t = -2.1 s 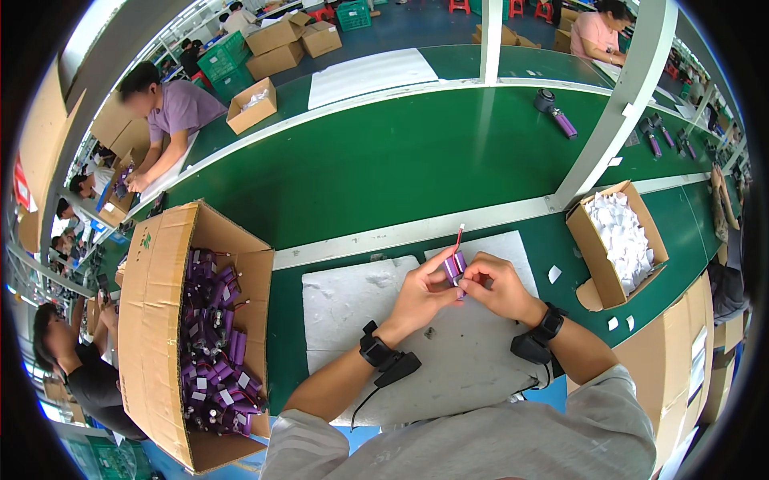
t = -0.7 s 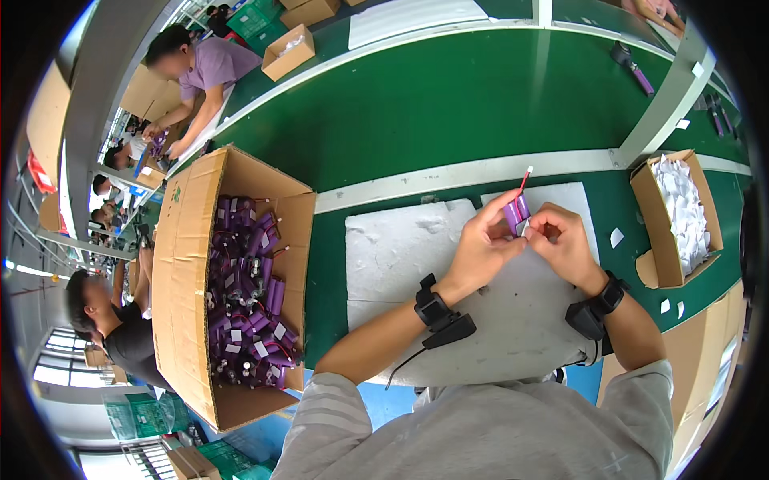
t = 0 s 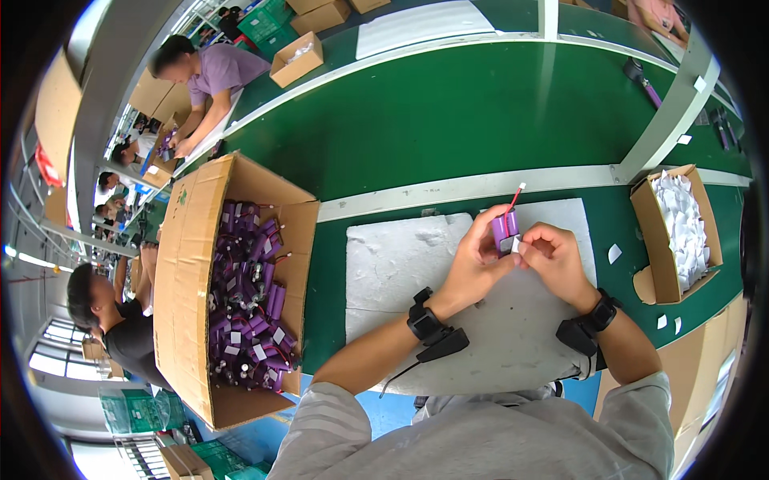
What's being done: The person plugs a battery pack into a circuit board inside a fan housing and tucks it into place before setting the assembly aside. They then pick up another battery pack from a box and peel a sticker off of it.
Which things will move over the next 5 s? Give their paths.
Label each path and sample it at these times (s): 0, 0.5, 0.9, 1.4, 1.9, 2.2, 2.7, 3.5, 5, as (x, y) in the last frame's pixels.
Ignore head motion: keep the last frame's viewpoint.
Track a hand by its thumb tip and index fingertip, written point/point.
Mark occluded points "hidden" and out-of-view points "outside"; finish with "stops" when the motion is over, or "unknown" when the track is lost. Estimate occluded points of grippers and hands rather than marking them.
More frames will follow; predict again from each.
purple battery pack with red wire: (506, 232) (500, 244) (501, 242) (504, 242) (504, 244) (504, 246) (505, 247) (506, 249) (513, 252)
left hand: (517, 263)/(507, 207) (512, 264)/(502, 216) (510, 266)/(502, 217) (511, 262)/(506, 221) (510, 261)/(507, 224) (509, 261)/(509, 226) (508, 262)/(510, 227) (504, 272)/(510, 224) (519, 264)/(529, 227)
right hand: (519, 247)/(521, 249) (517, 255)/(520, 253) (517, 261)/(518, 252) (519, 260)/(520, 253) (520, 264)/(522, 257) (519, 267)/(521, 259) (519, 268)/(522, 261) (521, 266)/(524, 258) (529, 266)/(540, 260)

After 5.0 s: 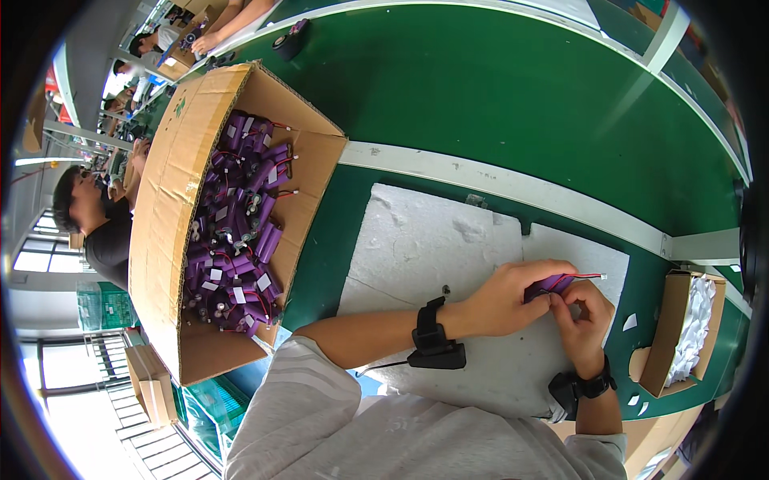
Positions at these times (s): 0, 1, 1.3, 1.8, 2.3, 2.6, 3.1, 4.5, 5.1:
left hand: (547, 299)/(576, 268) (538, 303)/(573, 269) (536, 306)/(573, 273) (549, 299)/(571, 268) (551, 304)/(567, 261) (547, 304)/(564, 264) (543, 299)/(560, 261) (539, 313)/(568, 269) (536, 307)/(566, 268)

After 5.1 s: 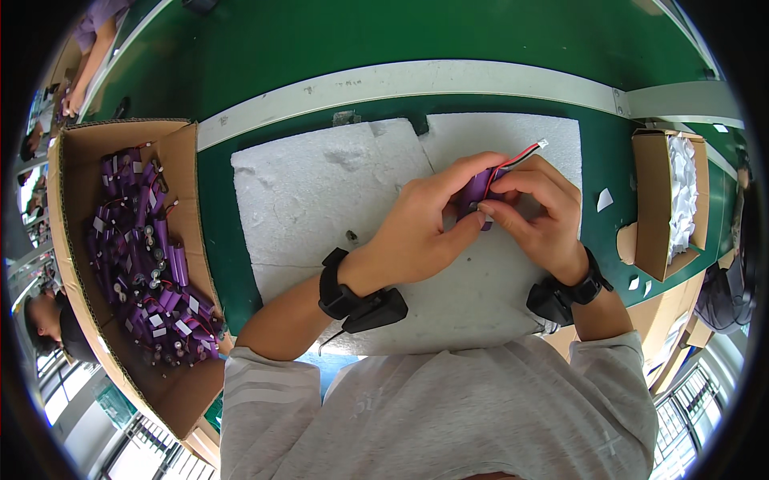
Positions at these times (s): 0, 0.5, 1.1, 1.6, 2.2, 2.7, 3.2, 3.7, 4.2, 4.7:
right hand: (483, 204)/(492, 186) (482, 203)/(494, 186) (479, 209)/(489, 185) (479, 214)/(490, 184) (490, 197)/(497, 182) (493, 197)/(497, 181) (481, 211)/(495, 183) (481, 212)/(501, 197) (492, 202)/(510, 192) (493, 205)/(506, 187)

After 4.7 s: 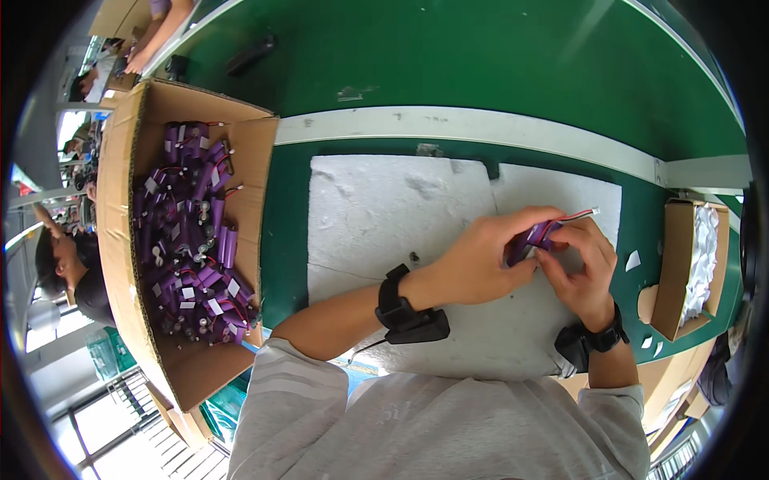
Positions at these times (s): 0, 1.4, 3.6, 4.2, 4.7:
purple battery pack with red wire: (530, 241) (535, 218) (526, 227) stops
left hand: (530, 264)/(558, 217) (529, 256)/(549, 191) (530, 252)/(541, 197) stops

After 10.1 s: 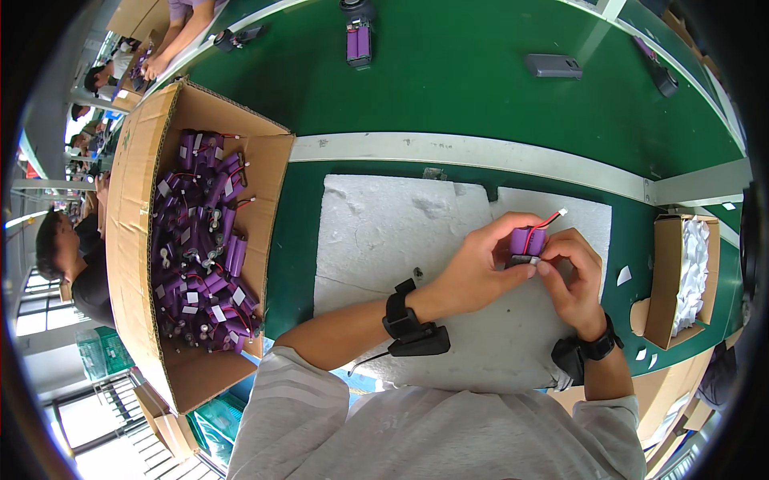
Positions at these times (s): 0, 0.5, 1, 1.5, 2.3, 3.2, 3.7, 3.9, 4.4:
left hand: (529, 272)/(541, 223) (526, 268)/(536, 221) (527, 273)/(538, 225) (528, 274)/(538, 220) (526, 271)/(538, 220) (523, 270)/(538, 229) (522, 276)/(546, 227) (517, 276)/(546, 227) (511, 276)/(544, 226)

